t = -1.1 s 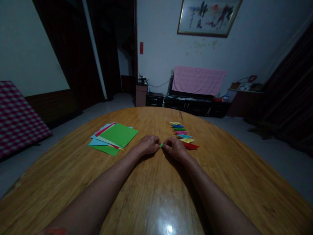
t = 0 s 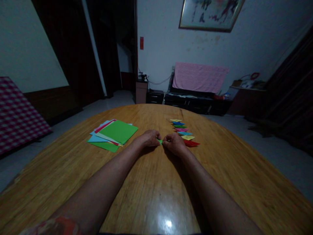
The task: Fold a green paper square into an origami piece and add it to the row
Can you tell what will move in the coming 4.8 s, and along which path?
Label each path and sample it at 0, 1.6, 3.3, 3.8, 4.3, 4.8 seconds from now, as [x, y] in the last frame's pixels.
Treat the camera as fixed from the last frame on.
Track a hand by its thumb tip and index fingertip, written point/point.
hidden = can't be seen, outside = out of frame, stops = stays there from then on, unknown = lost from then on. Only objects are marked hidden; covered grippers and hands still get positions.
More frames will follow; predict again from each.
folded green origami paper: [161, 142] [158, 139] [158, 142] [158, 138] [159, 130] [159, 131]
left hand: [158, 144]/[160, 142] [156, 144]/[160, 141] [146, 143]/[153, 141] [155, 141]/[154, 142] [157, 133]/[155, 134] [159, 133]/[157, 133]
right hand: [165, 142]/[164, 144] [162, 140]/[160, 139] [158, 144]/[162, 141] [156, 140]/[157, 136] [162, 129]/[161, 127] [163, 130]/[158, 128]

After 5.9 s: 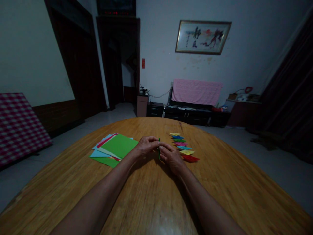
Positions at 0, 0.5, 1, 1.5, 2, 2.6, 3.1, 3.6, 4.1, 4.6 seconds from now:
folded green origami paper: [159, 149] [156, 148] [159, 153] [158, 157] [160, 159] [160, 160] [159, 156] [158, 153] stops
left hand: [162, 144]/[159, 146] [155, 148]/[160, 141] [157, 150]/[159, 148] [156, 156]/[157, 154] [158, 159]/[161, 159] [157, 159]/[160, 158] [158, 155]/[158, 156] [157, 150]/[156, 151] stops
right hand: [160, 147]/[157, 143] [158, 149]/[156, 145] [163, 154]/[158, 149] [163, 156]/[160, 155] [166, 157]/[162, 156] [164, 158]/[161, 151] [159, 154]/[160, 149] [159, 155]/[158, 154] [158, 155]/[158, 151] [158, 156]/[158, 157]

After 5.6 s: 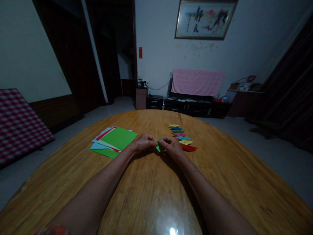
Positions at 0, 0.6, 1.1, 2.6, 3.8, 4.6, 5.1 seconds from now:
folded green origami paper: [159, 146] [159, 144] [160, 142] [160, 142] [156, 151] stops
left hand: [159, 144]/[156, 145] [158, 143]/[154, 145] [159, 140]/[155, 145] [159, 146]/[154, 147] [156, 147]/[156, 145] [155, 150]/[156, 152] [154, 151]/[156, 152]
right hand: [159, 141]/[160, 144] [161, 138]/[161, 142] [163, 136]/[161, 139] [163, 136]/[161, 139] [158, 146]/[157, 147] [160, 155]/[158, 153] [158, 157]/[157, 156]

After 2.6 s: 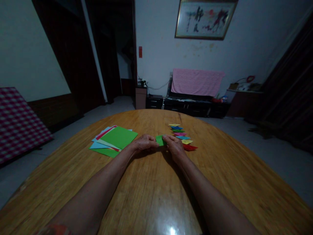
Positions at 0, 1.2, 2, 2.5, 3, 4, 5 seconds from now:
folded green origami paper: [160, 141] [156, 150] stops
left hand: [159, 145]/[154, 146] [156, 146]/[156, 144] [155, 150]/[157, 151] [154, 150]/[156, 151] [152, 148]/[155, 151] [155, 150]/[156, 149] [154, 149]/[148, 152]
right hand: [163, 136]/[162, 138] [158, 145]/[157, 146] [160, 154]/[159, 153] [158, 156]/[157, 155] [159, 148]/[159, 154] [159, 148]/[157, 149] [159, 147]/[159, 151]

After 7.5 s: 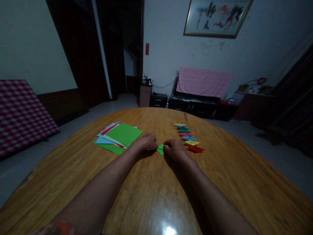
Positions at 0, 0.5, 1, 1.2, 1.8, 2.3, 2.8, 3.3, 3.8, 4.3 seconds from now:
left hand: [156, 149]/[153, 151] [157, 148]/[155, 150] [158, 149]/[157, 151] [158, 149]/[157, 151] [162, 146]/[160, 148] [160, 147]/[157, 150] [159, 149]/[157, 149] [161, 147]/[159, 148] unknown

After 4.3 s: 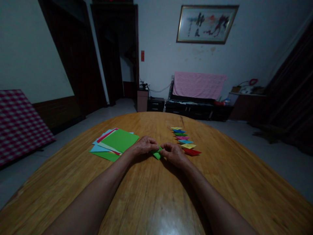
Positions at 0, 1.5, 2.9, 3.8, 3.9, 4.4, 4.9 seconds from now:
left hand: [159, 148]/[158, 151] [156, 153]/[154, 156] [154, 154]/[157, 153] [153, 154]/[155, 152] [153, 154]/[155, 152] [155, 154]/[157, 153] [158, 151]/[156, 152]

